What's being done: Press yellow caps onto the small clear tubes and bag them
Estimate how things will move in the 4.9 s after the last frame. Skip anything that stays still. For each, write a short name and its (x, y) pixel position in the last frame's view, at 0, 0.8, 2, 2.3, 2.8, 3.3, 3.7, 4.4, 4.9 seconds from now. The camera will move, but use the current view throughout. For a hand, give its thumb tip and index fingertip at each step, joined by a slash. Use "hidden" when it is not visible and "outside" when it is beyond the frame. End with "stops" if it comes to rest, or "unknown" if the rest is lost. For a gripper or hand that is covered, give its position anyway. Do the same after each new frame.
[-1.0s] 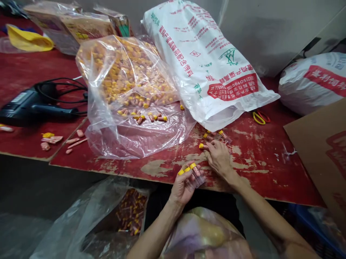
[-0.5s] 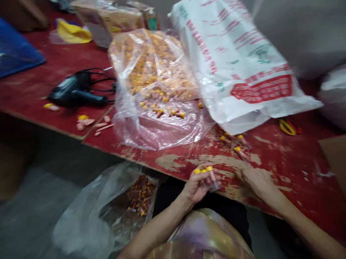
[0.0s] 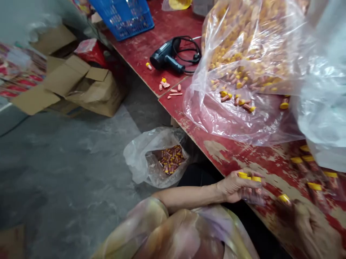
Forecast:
bunch of yellow-capped tubes: (251, 187) (165, 159) hidden hidden hidden hidden hidden hidden hidden
yellow-capped clear tube: hidden hidden hidden hidden (270, 197) (267, 192) (273, 188) (305, 193) (300, 204)
yellow-capped clear tube: hidden hidden outside outside (345, 180) (317, 206) (317, 205) (316, 209) (317, 221)
left hand: (262, 187)/(263, 178) (174, 157)/(171, 156) (272, 203)/(261, 196) (297, 220)/(282, 213) (284, 197)/(274, 185) (290, 205)/(276, 190) (295, 203)/(284, 192) (307, 198)/(321, 197) (306, 215)/(323, 214)
right hand: (292, 202)/(288, 202) (203, 174)/(197, 166) unknown

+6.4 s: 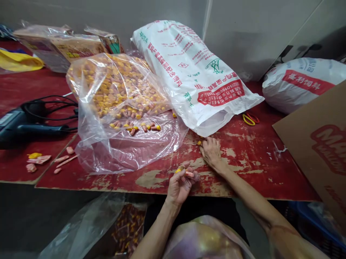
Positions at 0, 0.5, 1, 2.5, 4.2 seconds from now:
yellow-capped clear tube: (180, 171) (187, 175) (188, 173) (187, 175) hidden
yellow-capped clear tube: (190, 174) (195, 180) (193, 172) (193, 177) hidden
left hand: (187, 170)/(188, 161) (195, 170)/(195, 164) (196, 166)/(194, 162) (189, 166)/(194, 164) (140, 205)/(137, 213)
right hand: (203, 145)/(204, 144) (221, 159)/(222, 163) (201, 169)/(197, 167) (208, 154)/(212, 161) (217, 155)/(223, 160)

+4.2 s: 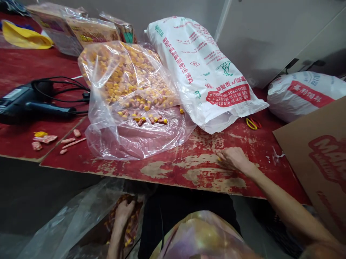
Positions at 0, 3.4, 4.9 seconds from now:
left hand: (141, 195)/(137, 202) (167, 137)/(170, 137) (204, 165)/(206, 162)

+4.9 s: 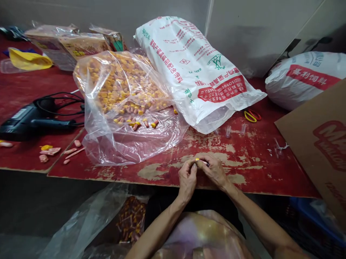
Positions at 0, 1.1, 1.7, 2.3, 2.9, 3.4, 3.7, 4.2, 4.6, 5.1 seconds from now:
yellow-capped clear tube: (201, 162) (208, 156) stops
yellow-capped clear tube: (243, 129) (252, 128) (253, 140) (206, 152) (195, 156) (193, 146) (198, 145) stops
yellow-capped clear tube: (228, 132) (228, 132) (228, 132) (228, 132) (228, 132) (228, 132) (228, 132) (231, 132) (231, 137) (204, 152)
right hand: (199, 161)/(197, 162) (244, 135)/(248, 132) (248, 139)/(252, 135) (208, 158)/(204, 153) (197, 157)/(194, 155) (197, 146)/(194, 145) (217, 140)/(214, 137) (228, 134)/(229, 134) (227, 138)/(228, 135) (211, 155)/(207, 152)

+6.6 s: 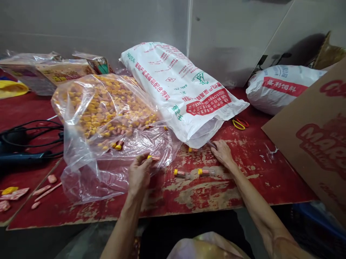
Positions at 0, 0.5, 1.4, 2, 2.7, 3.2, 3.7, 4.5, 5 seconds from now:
yellow-capped clear tube: (212, 145) (199, 167) (202, 172) (195, 164) (194, 167) stops
yellow-capped clear tube: hidden hidden hidden hidden (208, 146) (208, 158) (197, 170) (203, 163) (205, 161)
left hand: (153, 156)/(150, 153) (192, 168)/(187, 165) (195, 173)/(197, 168) (140, 143)/(139, 141) (131, 136)/(127, 132) (147, 150)/(144, 144) (191, 163)/(191, 161) (161, 157)/(164, 158) (118, 140)/(121, 142)
right hand: (212, 148)/(211, 145) (207, 174)/(205, 170) (202, 175)/(200, 171) (198, 160)/(196, 159) (206, 149)/(208, 143) (212, 155)/(213, 151) (203, 174)/(200, 170) (203, 166)/(201, 163) (211, 155)/(208, 152)

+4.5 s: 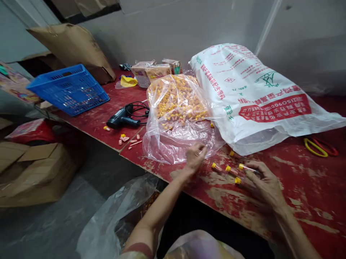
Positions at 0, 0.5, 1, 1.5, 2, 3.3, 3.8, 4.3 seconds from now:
yellow-capped clear tube: hidden hidden hidden (252, 170) (240, 179) (255, 174) (249, 165) (249, 165)
left hand: (205, 147)/(206, 149) (176, 123)/(176, 126) unknown
right hand: (245, 171)/(244, 168) (258, 165)/(254, 161) (256, 137)/(256, 134) (255, 172)/(257, 162) (249, 193)/(243, 177) (256, 174)/(253, 168) (262, 152)/(258, 149) (255, 153)/(256, 148)

